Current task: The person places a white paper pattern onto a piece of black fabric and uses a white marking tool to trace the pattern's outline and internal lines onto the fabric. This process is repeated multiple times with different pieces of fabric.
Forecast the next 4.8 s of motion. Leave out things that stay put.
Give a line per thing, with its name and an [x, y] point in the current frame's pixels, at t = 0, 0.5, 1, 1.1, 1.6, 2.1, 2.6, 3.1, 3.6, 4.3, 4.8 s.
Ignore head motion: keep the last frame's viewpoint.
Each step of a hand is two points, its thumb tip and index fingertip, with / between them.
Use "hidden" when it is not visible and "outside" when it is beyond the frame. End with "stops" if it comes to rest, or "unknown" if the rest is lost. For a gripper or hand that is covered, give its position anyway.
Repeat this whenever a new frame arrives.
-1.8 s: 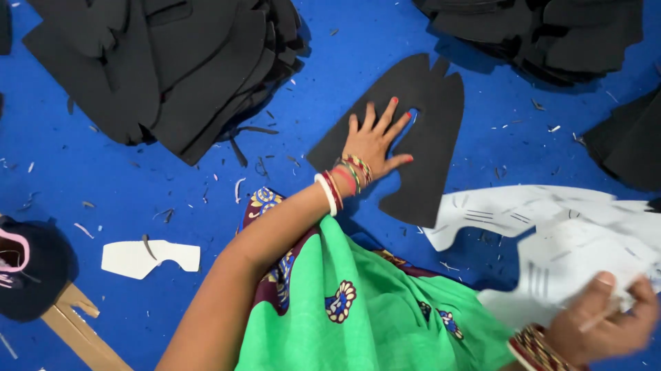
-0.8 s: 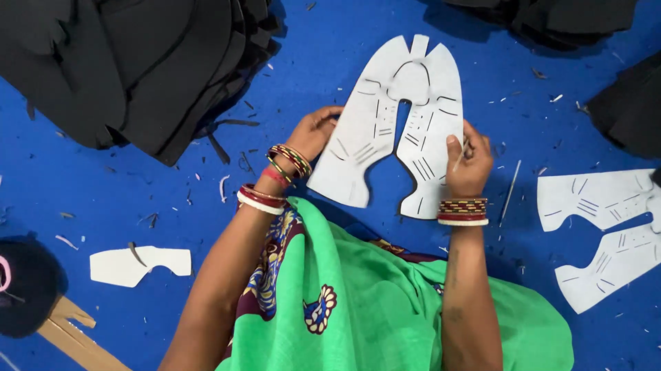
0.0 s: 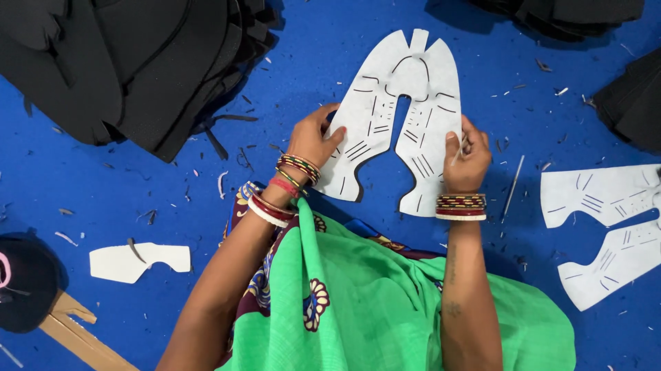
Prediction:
white paper shoe pattern: [401, 115] [402, 119] [416, 116] [418, 117] [416, 121] stops
thin white marking pen: [460, 150] [456, 152] [450, 151] [451, 151] [478, 136] [447, 105] [455, 88] [471, 98] [465, 92] [460, 62] [452, 81]
left hand: [344, 132]/[338, 106] [344, 132]/[337, 107] [393, 121]/[417, 93] [397, 122]/[417, 92] [405, 139]/[411, 95] [403, 139]/[409, 92] [403, 138]/[409, 93] stops
right hand: [450, 135]/[460, 118] [450, 136]/[460, 119] [450, 137]/[464, 120] [451, 136]/[466, 119] [467, 120]/[472, 110] [423, 103]/[426, 101] [435, 94]/[437, 92] [444, 98]/[447, 95] [446, 94]/[447, 93] [433, 66]/[436, 62] [432, 80]/[433, 78]

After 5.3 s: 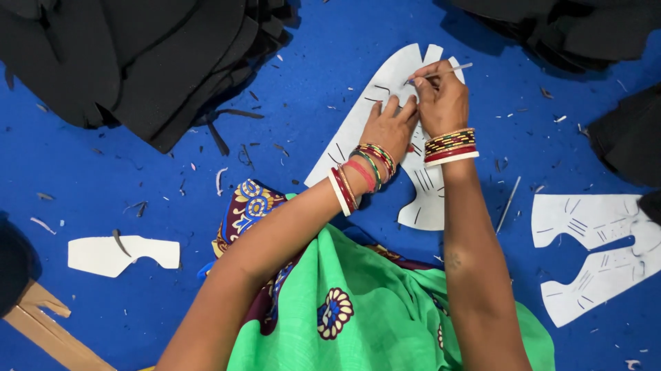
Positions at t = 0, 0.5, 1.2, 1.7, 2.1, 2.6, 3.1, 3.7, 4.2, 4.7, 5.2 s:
white paper shoe pattern: [413, 132] [417, 130] [407, 121] [403, 119] [403, 120] [408, 121] [404, 119] [399, 121] [406, 117] [432, 120] [545, 201]
thin white marking pen: [442, 72] [461, 60] [462, 95] [442, 89] [441, 93] [443, 93] [447, 67] [413, 70] [447, 89] [506, 180] [557, 259]
black fabric shoe upper: hidden hidden hidden hidden hidden hidden hidden hidden hidden [423, 125] [493, 116]
left hand: [409, 140]/[417, 106] [407, 138]/[418, 103] [367, 180]/[369, 134] [378, 137]/[394, 114] [378, 137]/[392, 115] [378, 138]/[393, 115] [380, 136]/[393, 114] [379, 136]/[390, 113] [380, 135]/[392, 114] [372, 139]/[388, 106] [478, 105]/[502, 82]
right hand: [420, 76]/[422, 74] [436, 65]/[439, 64] [437, 86]/[441, 82] [420, 90]/[421, 88] [421, 92]/[420, 89] [425, 98]/[425, 97] [416, 78]/[420, 74] [395, 74]/[396, 73] [429, 89]/[427, 84] [462, 156]/[487, 153] [561, 234]/[569, 237]

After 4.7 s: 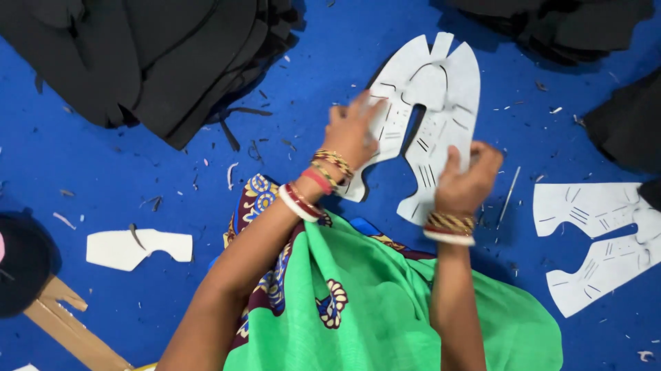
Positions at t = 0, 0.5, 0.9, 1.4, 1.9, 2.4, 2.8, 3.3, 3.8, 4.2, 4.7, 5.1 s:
white paper shoe pattern: [421, 118] [539, 196] [541, 196] [531, 192] [523, 188] [539, 198] [553, 212] [626, 243] [481, 134] [415, 122] stops
thin white marking pen: [496, 176] [553, 255] [552, 261] [544, 254] [540, 243] [551, 260] [558, 274] [641, 346] [595, 236] [469, 153] [464, 156] [459, 158]
black fabric shoe upper: [413, 124] [469, 109] outside outside outside outside hidden hidden hidden hidden hidden hidden
black fabric shoe upper: hidden hidden hidden outside outside [439, 106] [449, 116] [443, 123] [451, 174] [419, 131] hidden hidden
left hand: [364, 139]/[378, 106] [453, 98]/[475, 76] outside outside [188, 4]/[181, 4] [416, 92]/[430, 43] [393, 136]/[378, 83] [379, 161]/[363, 122] [352, 115]/[347, 109] [362, 130]/[361, 99] [363, 132]/[359, 99] [361, 127]/[359, 96]
right hand: [452, 153]/[476, 149] [556, 229]/[565, 232] [555, 235]/[565, 240] [544, 231]/[553, 236] [536, 230]/[556, 232] [551, 239]/[566, 241] [571, 247]/[583, 254] [655, 311]/outside [564, 193]/[564, 167] [454, 140]/[468, 130] stops

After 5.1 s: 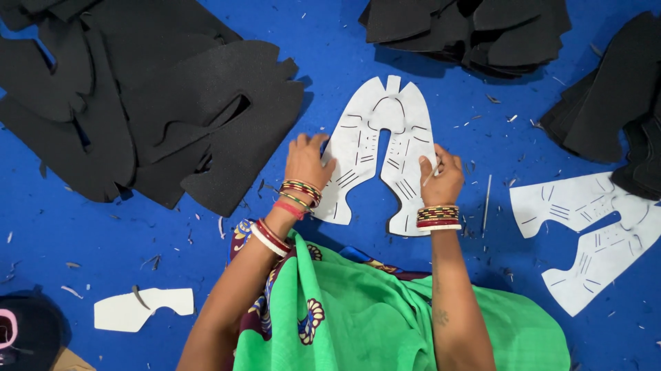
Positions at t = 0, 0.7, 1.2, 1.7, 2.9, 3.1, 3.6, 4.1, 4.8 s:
thin white marking pen: [432, 173] [429, 176] [426, 204] [393, 241] [420, 131] [415, 130] [415, 133] [433, 122] [444, 106]
left hand: [333, 160]/[327, 134] [374, 150]/[388, 130] [387, 175]/[386, 133] [387, 177]/[385, 132] [391, 181]/[386, 130] stops
right hand: [420, 159]/[435, 147] [421, 164]/[439, 152] [418, 190]/[432, 173] [381, 229]/[403, 206] [399, 134]/[401, 130] [399, 134]/[400, 131] [405, 135]/[405, 132] [415, 129]/[416, 126] [418, 111]/[420, 109]

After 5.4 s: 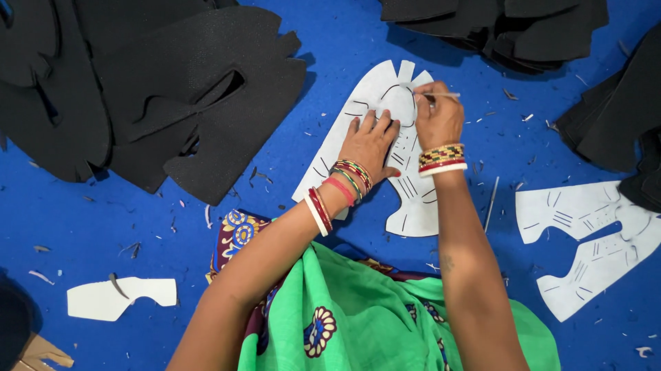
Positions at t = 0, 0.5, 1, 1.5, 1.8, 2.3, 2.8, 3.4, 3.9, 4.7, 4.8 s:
white paper shoe pattern: [399, 142] [398, 142] [397, 142] [396, 137] [390, 136] [388, 135] [384, 134] [383, 138] [379, 136] [382, 134] [385, 129]
thin white marking pen: [437, 94] [431, 81] [416, 75] [438, 102] [439, 101] [435, 98] [415, 100] [400, 90] [397, 81] [398, 92] [436, 95]
left hand: [397, 176]/[396, 120] [399, 176]/[397, 120] [398, 176]/[396, 120] [398, 173]/[395, 122] [359, 182]/[345, 136] [356, 177]/[350, 145] [358, 153]/[363, 132] [356, 157]/[362, 133] [357, 154]/[363, 134] stops
right hand: [419, 94]/[420, 93] [406, 89]/[408, 86] [396, 86]/[397, 84] [407, 99]/[409, 94] [408, 97]/[410, 93] [403, 98]/[406, 93] [393, 103]/[393, 101] [388, 108]/[389, 107] [373, 91]/[375, 88] [386, 99]/[386, 97] [415, 96]/[414, 92]

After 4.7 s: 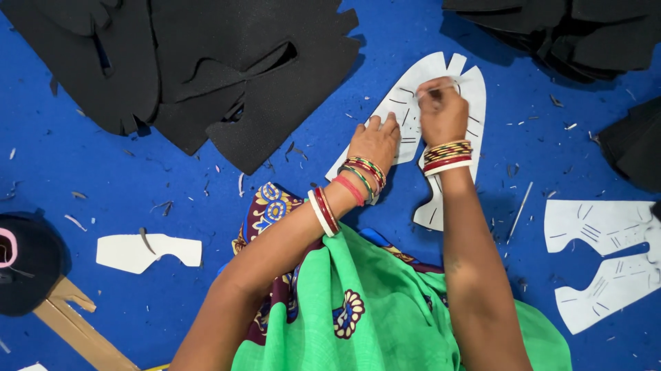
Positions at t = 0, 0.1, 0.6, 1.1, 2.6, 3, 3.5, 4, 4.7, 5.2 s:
white paper shoe pattern: [413, 129] [417, 124] [446, 131] [537, 220] [537, 236] [588, 260] [605, 266] [579, 197] [571, 229] [602, 264]
thin white marking pen: [438, 88] [476, 94] [517, 192] [551, 276] [561, 273] [589, 303] [601, 330] [588, 287] [595, 335] [629, 359]
black fabric shoe upper: hidden hidden [439, 136] [456, 127] hidden hidden hidden hidden hidden hidden
black fabric shoe upper: [264, 66] [264, 66] [264, 66] [264, 66] [264, 66] [264, 66] [284, 56] [366, 69] [476, 155] [421, 129]
left hand: [386, 143]/[394, 124] [386, 142]/[396, 125] [385, 148]/[394, 104] [418, 122]/[417, 111] outside outside [295, 38]/outside [357, 28]/[355, 3] [417, 147]/[414, 130] [371, 130]/[358, 111]
right hand: [424, 93]/[425, 91] [455, 93]/[454, 89] [471, 162]/[497, 162] [557, 255]/[568, 256] [574, 255]/[580, 250] [613, 283]/[623, 277] [624, 298]/[632, 287] [575, 266]/[591, 266] [593, 289]/[605, 266] [607, 300]/[623, 278]

